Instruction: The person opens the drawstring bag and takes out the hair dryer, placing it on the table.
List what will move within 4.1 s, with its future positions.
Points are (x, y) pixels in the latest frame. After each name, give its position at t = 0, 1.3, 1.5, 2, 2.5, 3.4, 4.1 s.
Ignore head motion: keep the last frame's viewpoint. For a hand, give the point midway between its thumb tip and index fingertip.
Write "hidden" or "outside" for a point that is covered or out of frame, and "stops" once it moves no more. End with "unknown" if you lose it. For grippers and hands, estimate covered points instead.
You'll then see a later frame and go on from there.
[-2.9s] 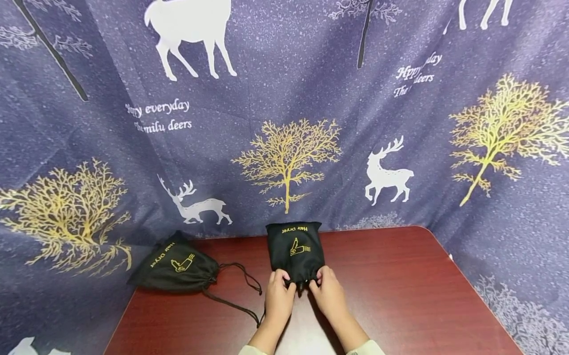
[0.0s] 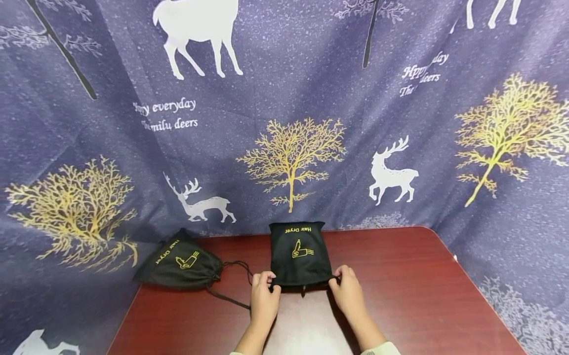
left hand: (275, 284) (273, 288) (274, 290) (272, 291) (274, 292) (286, 291) (293, 294)

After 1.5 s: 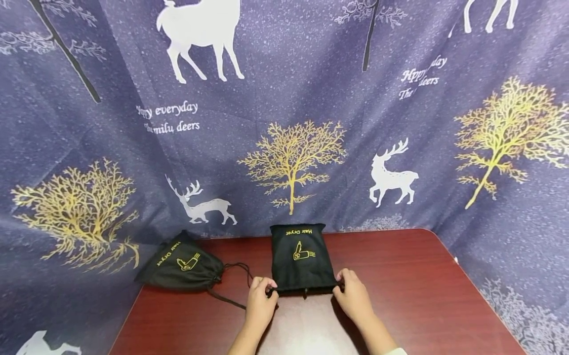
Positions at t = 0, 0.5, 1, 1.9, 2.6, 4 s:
left hand: (274, 292) (272, 292) (275, 294) (287, 293) (294, 296) (292, 291)
right hand: (337, 286) (338, 288) (338, 288) (329, 289) (332, 287) (321, 301)

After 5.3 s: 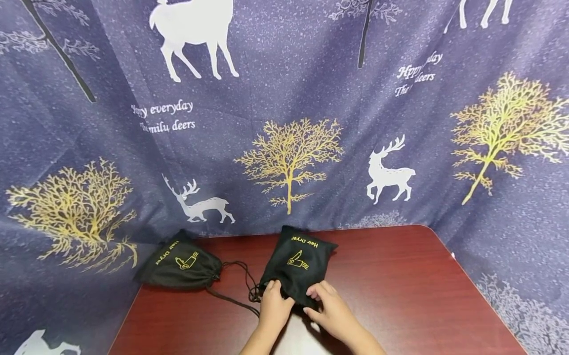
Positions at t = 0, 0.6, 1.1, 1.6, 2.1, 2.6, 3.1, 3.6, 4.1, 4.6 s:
left hand: (289, 292) (288, 297) (288, 302) (287, 304) (288, 300) stops
right hand: (306, 305) (314, 294) (317, 292) (314, 297) (322, 279) (334, 256) (332, 251) (333, 250) (338, 254) (342, 253)

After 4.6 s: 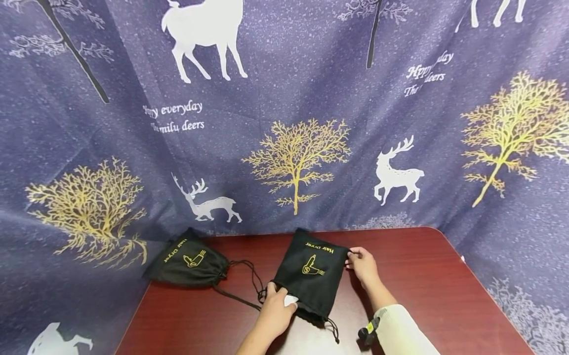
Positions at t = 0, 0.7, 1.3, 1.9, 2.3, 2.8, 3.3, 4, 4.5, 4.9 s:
black drawstring bag: (311, 272) (317, 271) (320, 270) stops
left hand: (292, 299) (293, 302) (295, 304) (295, 307) (295, 308) (297, 310) (301, 309) (301, 313) (298, 317) (295, 317)
right hand: (349, 254) (356, 252) (360, 250) (361, 251) (360, 252) (355, 248) (353, 250) (354, 248) (356, 246) (358, 247)

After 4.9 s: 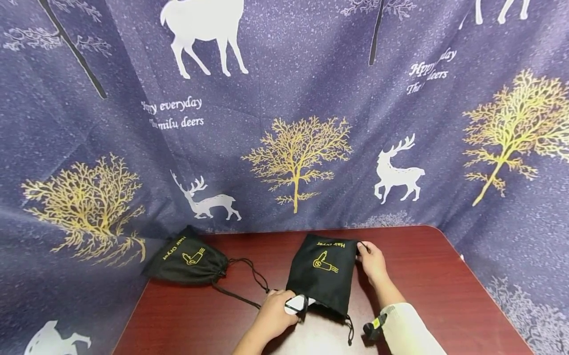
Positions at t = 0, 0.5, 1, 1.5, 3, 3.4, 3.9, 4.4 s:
white hair dryer: (300, 304) (303, 302) (307, 304) (307, 303) (312, 302) (311, 300) (312, 301) (315, 303)
right hand: (358, 245) (361, 244) (360, 244) (362, 243) (358, 257) (349, 265) (350, 265) (351, 261)

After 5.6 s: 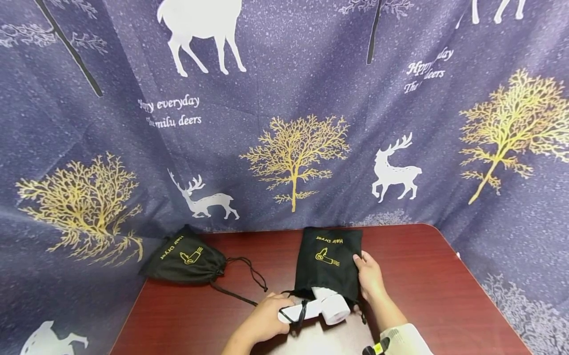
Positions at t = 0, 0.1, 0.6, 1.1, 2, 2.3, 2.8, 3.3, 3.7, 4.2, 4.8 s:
black drawstring bag: (328, 261) (328, 261) (331, 260) (334, 260) (338, 261) (340, 261) (343, 261) (347, 262) (349, 263) stops
white hair dryer: (319, 307) (319, 307) (320, 309) (320, 310) (320, 317) (320, 319) (319, 323) (318, 325) (314, 323) (311, 319) (305, 296)
left hand: (290, 324) (290, 326) (290, 327) (289, 329) (287, 335) (285, 338) (284, 340) (281, 344) (276, 342) (273, 338) (274, 324)
right hand: (353, 254) (353, 253) (356, 253) (358, 253) (364, 252) (366, 253) (370, 253) (374, 253) (376, 255) stops

